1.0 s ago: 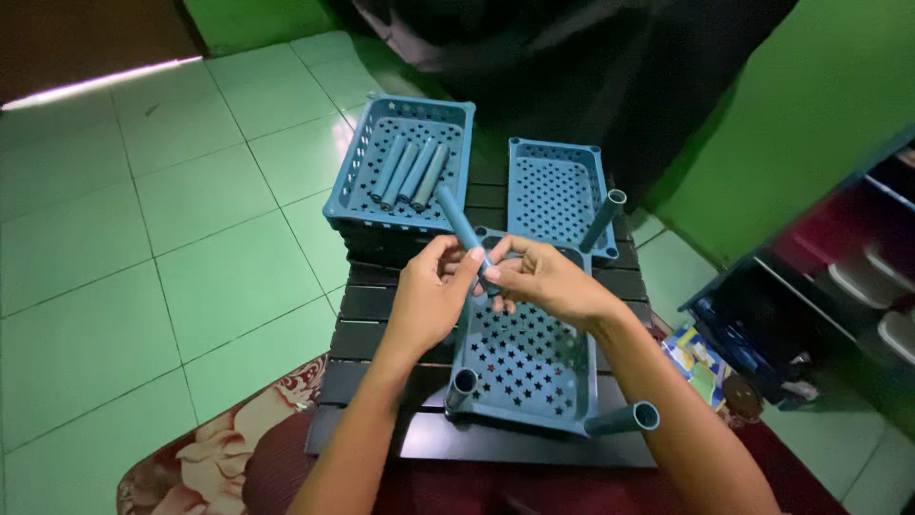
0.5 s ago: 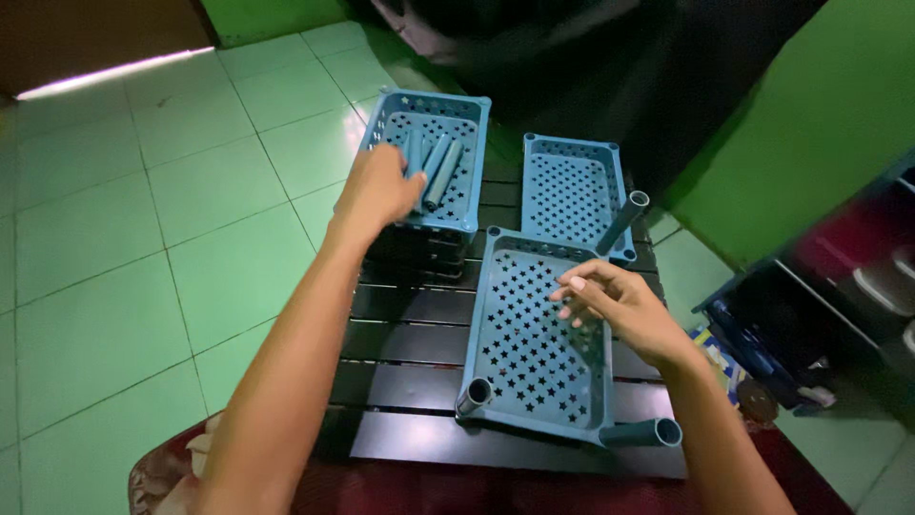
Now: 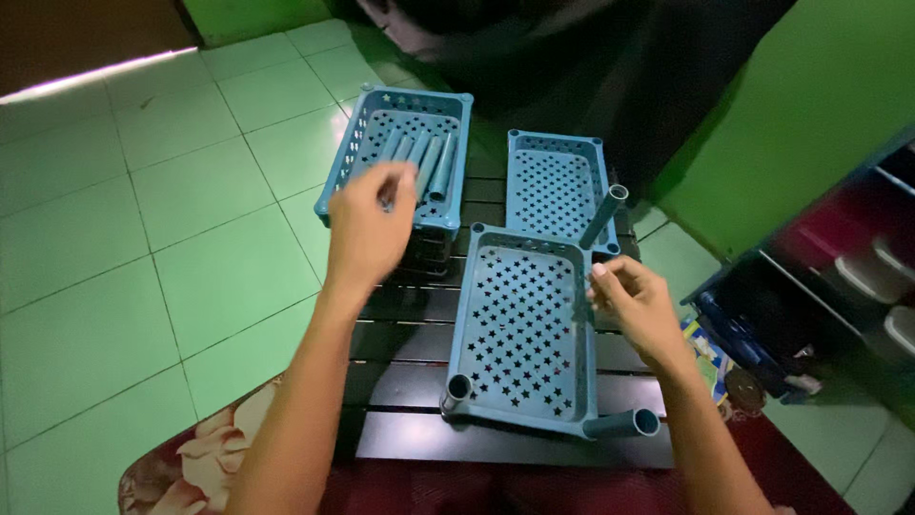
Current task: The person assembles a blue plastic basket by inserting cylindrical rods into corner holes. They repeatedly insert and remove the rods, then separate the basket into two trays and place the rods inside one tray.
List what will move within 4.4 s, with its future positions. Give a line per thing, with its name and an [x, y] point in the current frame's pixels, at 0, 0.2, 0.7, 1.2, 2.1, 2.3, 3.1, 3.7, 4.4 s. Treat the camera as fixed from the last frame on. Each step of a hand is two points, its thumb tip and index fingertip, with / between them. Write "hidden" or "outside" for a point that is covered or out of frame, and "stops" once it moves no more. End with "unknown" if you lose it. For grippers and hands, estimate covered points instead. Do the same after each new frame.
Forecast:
blue perforated tray with three corner rods: [523, 329] [523, 329] [538, 347] [588, 375] [611, 336] [613, 332] [569, 289] [572, 313] [559, 309]
left hand: [406, 182]/[407, 176] [392, 287]/[408, 276] [465, 411]/[423, 349] [446, 350]/[429, 319] [452, 288]/[451, 257] [507, 262]/[479, 210] [480, 280]/[467, 269] [522, 368]/[489, 340] [529, 395]/[477, 328]
right hand: [596, 268]/[590, 280] [576, 294]/[579, 288] [594, 320]/[604, 318] [642, 371]/[652, 380] [609, 257]/[607, 251] [592, 264]/[591, 255] [820, 199]/[800, 198] [567, 403]/[557, 442] [582, 403]/[593, 412]

